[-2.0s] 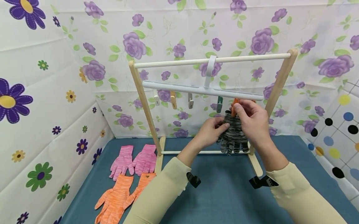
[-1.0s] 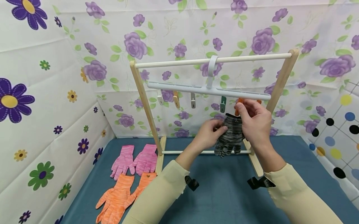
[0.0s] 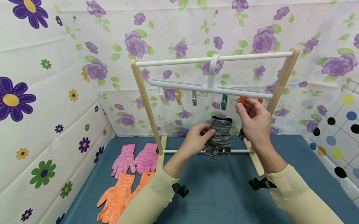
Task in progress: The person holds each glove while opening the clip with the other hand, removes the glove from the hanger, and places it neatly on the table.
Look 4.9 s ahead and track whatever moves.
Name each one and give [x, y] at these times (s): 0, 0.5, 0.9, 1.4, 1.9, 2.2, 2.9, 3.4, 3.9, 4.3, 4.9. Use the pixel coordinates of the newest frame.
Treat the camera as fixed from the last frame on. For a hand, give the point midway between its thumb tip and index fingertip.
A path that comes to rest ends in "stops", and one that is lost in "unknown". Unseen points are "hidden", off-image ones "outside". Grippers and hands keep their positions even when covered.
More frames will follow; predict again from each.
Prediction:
gray-black knit glove: [219, 138] [214, 140] [208, 142] [201, 145] [196, 149] [192, 153] [186, 163] [186, 170] [185, 179] [181, 185] [178, 188]
left hand: [211, 132] [205, 134] [200, 136] [192, 140] [186, 145] [182, 149] [177, 158] [174, 166] [172, 174] [171, 177] [169, 177]
right hand: [236, 101] [237, 102] [239, 104] [242, 107] [246, 114] [246, 120] [243, 134] [241, 143] [241, 150] [239, 156] [240, 161]

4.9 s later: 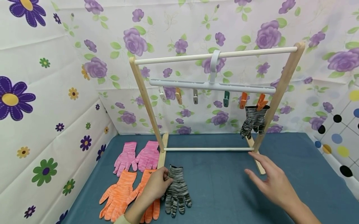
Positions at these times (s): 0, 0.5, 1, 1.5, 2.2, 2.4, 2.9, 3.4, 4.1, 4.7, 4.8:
gray-black knit glove: [177, 190] [179, 190] [183, 195] stops
left hand: [170, 175] [171, 176] [169, 169] [174, 159] [190, 146] [195, 143] [211, 135] [227, 128] [244, 118] stops
right hand: [242, 159] [245, 160] [250, 159] [258, 155] [272, 146] [275, 142] [278, 132] [274, 119] [269, 110] [265, 108] [265, 108]

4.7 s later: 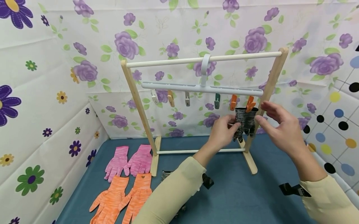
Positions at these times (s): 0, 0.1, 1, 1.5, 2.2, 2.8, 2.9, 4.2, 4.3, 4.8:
gray-black knit glove: [246, 123] [245, 124] [246, 131] [246, 133] [241, 136] [230, 140] [229, 140] [212, 148] [211, 150] [206, 157]
pale blue hanger with colored clips: [203, 88] [203, 88] [205, 88] [205, 89] [207, 89] [207, 89] [208, 89] stops
left hand: [235, 120] [235, 120] [236, 126] [235, 127] [231, 129] [219, 133] [218, 133] [201, 141] [200, 141] [195, 148]
right hand: [254, 110] [254, 109] [249, 107] [249, 108] [251, 106] [250, 105] [251, 105] [254, 113] [253, 115] [251, 125]

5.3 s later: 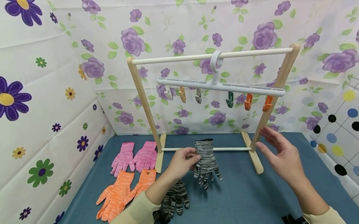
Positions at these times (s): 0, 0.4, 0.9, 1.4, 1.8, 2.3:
gray-black knit glove: [206, 162] [205, 170] [205, 178] [203, 182] [202, 184] [203, 185]
left hand: [196, 152] [195, 159] [197, 165] [193, 170] stops
right hand: [255, 134] [253, 141] [250, 149] [248, 155] [247, 158] [246, 162]

